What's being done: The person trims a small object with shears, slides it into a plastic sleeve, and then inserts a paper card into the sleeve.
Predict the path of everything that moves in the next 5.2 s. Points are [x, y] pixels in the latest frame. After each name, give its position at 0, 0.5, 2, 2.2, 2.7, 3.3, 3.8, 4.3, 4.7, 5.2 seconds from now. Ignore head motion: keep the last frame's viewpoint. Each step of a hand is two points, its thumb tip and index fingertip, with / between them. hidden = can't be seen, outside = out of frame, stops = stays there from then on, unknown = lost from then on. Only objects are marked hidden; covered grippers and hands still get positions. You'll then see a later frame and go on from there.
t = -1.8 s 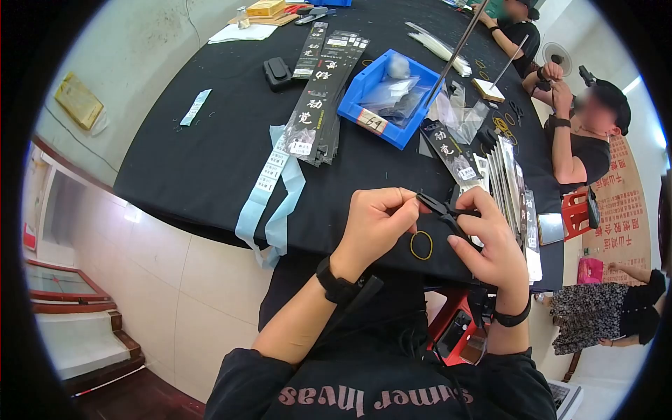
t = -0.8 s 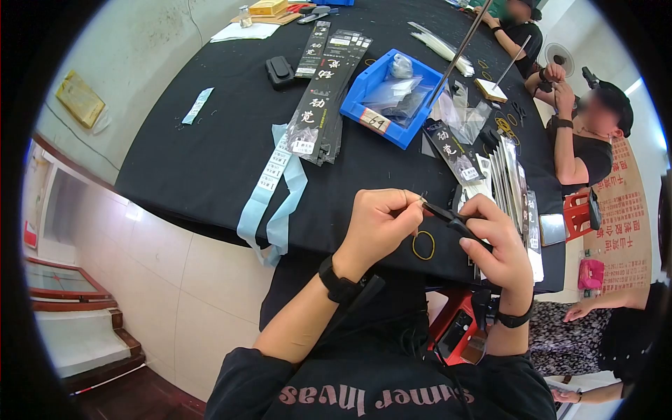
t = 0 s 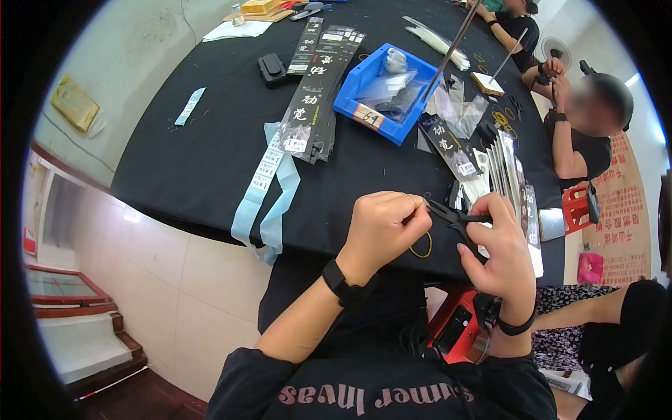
black pliers with blue-trimmed handles: [458, 220] [460, 222] [460, 225] [461, 226] [461, 227] [462, 227] [465, 231] [475, 237] [466, 229] [458, 233]
small dark hook-like piece with thin line: [426, 197] [428, 199] [429, 203] [430, 203] [430, 204] [430, 205] [435, 213] [436, 211] [429, 203] [428, 206]
right hand: [465, 249]/[480, 245] [466, 248]/[478, 244] [466, 250]/[477, 247] [468, 252]/[478, 247] [468, 253]/[479, 247] [469, 250]/[478, 246] [475, 253]/[484, 247] [481, 264]/[485, 256] [465, 264]/[472, 253] [460, 264]/[473, 256]

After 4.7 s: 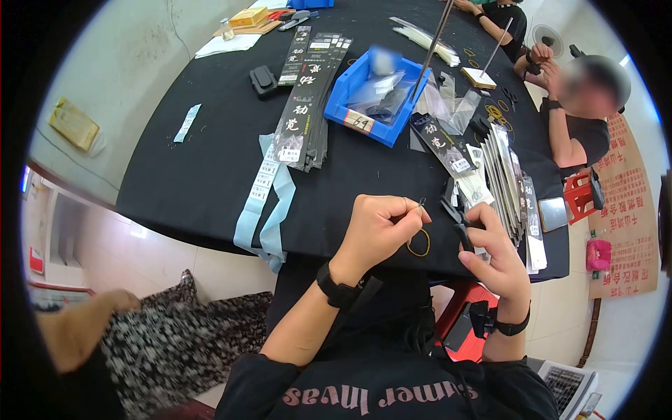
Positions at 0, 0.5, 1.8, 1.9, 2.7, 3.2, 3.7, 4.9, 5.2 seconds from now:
black pliers with blue-trimmed handles: [461, 226] [453, 230] [454, 229] [453, 229] [461, 233] [524, 194] [526, 152] [537, 162] [537, 162]
small dark hook-like piece with thin line: [422, 203] [422, 205] [424, 205] [423, 205] [431, 213] [425, 206] [421, 206] [415, 205] [414, 206]
left hand: [415, 211]/[422, 217] [414, 213]/[421, 216] [421, 214]/[421, 212] [420, 215]/[422, 212] [423, 223]/[424, 223] [418, 217]/[424, 219] [416, 213]/[420, 222] [406, 207]/[416, 226] [408, 208]/[417, 227]
right hand: [462, 261]/[468, 249] [458, 260]/[470, 252] [459, 257]/[470, 252] [459, 257]/[470, 252] [472, 257]/[477, 257] [531, 219]/[528, 221] [525, 157]/[529, 162] [427, 209]/[429, 196] [425, 209]/[428, 198]

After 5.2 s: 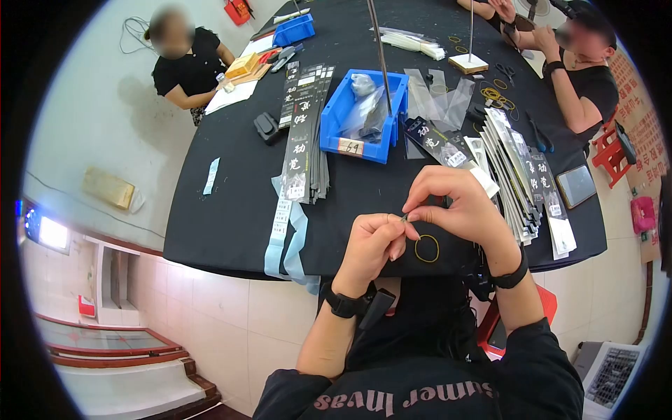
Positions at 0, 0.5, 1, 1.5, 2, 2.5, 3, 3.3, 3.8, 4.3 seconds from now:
right hand: [414, 219]/[413, 208] [417, 218]/[418, 211] [416, 216]/[416, 207] [414, 213]/[413, 206] [415, 218]/[414, 208] [416, 220]/[415, 210] [418, 219]/[418, 210] [419, 220]/[422, 212] [428, 223]/[427, 216] [424, 221]/[422, 212]

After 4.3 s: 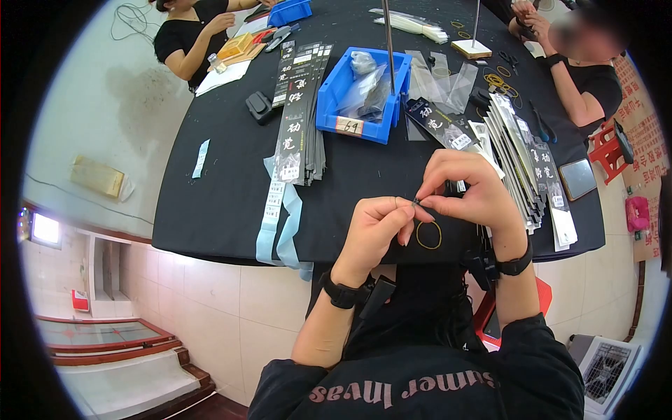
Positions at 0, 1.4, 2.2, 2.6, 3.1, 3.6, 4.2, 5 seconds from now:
small dark hook-like piece with thin line: [416, 202] [421, 205] [417, 202] [409, 201] [409, 198] [410, 201] [400, 200] [411, 207]
left hand: [409, 208]/[424, 218] [417, 210]/[431, 222] [411, 209]/[424, 222] [406, 208]/[420, 219] [405, 205]/[420, 217] [407, 206]/[419, 218] [399, 206]/[409, 220] [405, 212]/[417, 222]
right hand: [430, 205]/[428, 196] [427, 205]/[434, 198] [428, 199]/[426, 192] [498, 205]/[492, 191] [552, 131]/[551, 129] [513, 171]/[533, 181] outside [499, 63]/[499, 62]

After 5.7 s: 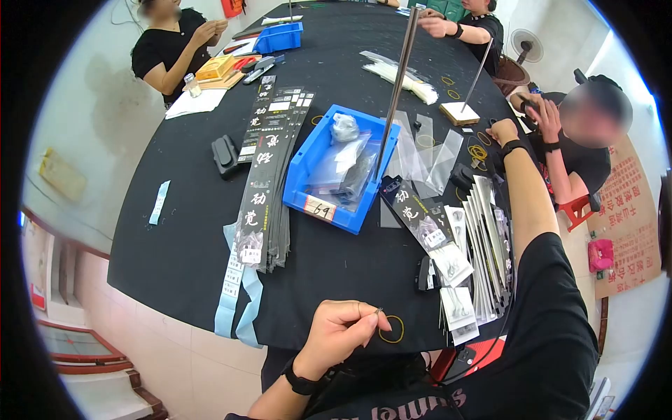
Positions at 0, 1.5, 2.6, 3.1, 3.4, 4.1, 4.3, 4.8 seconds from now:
small dark hook-like piece with thin line: [378, 310] [306, 308] [334, 297] [307, 300] [293, 302] [349, 318] [348, 322] [350, 299]
black-handled scissors: hidden [335, 302] [357, 320] [353, 334] [365, 342] [358, 360] [359, 360] [446, 341]
left hand: [375, 315]/[386, 324] [305, 317]/[330, 320] [328, 306]/[351, 305] [305, 305]/[333, 315] [292, 309]/[320, 318] [339, 328]/[365, 331] [337, 331]/[364, 339] [344, 308]/[359, 310]
right hand: [484, 129]/[495, 133] [347, 329]/[357, 310] [365, 289]/[373, 291] [373, 303]/[361, 302] [403, 295]/[391, 289] [380, 353]/[362, 333] [386, 360]/[373, 334] [428, 347]/[438, 329]

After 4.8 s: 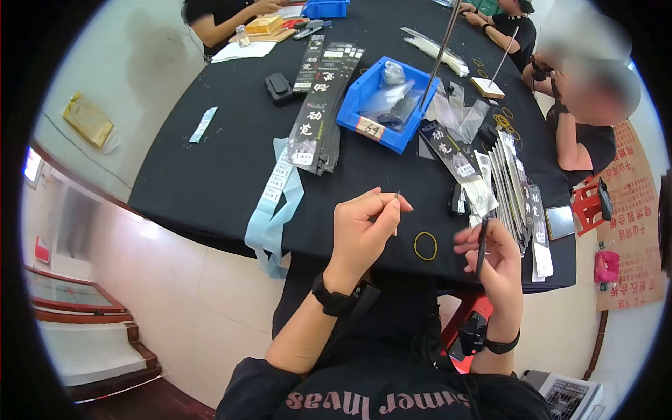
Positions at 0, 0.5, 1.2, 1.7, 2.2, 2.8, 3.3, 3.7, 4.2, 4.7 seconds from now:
small dark hook-like piece with thin line: [399, 193] [413, 212] [415, 213] stops
black-handled scissors: [482, 247] [442, 245] stops
left hand: [394, 200]/[405, 207] [404, 221]/[407, 223] [399, 225]/[405, 224] [401, 225]/[406, 225] stops
right hand: [465, 255]/[474, 237] [448, 271]/[462, 259] [449, 269]/[462, 259] [453, 270]/[465, 258] stops

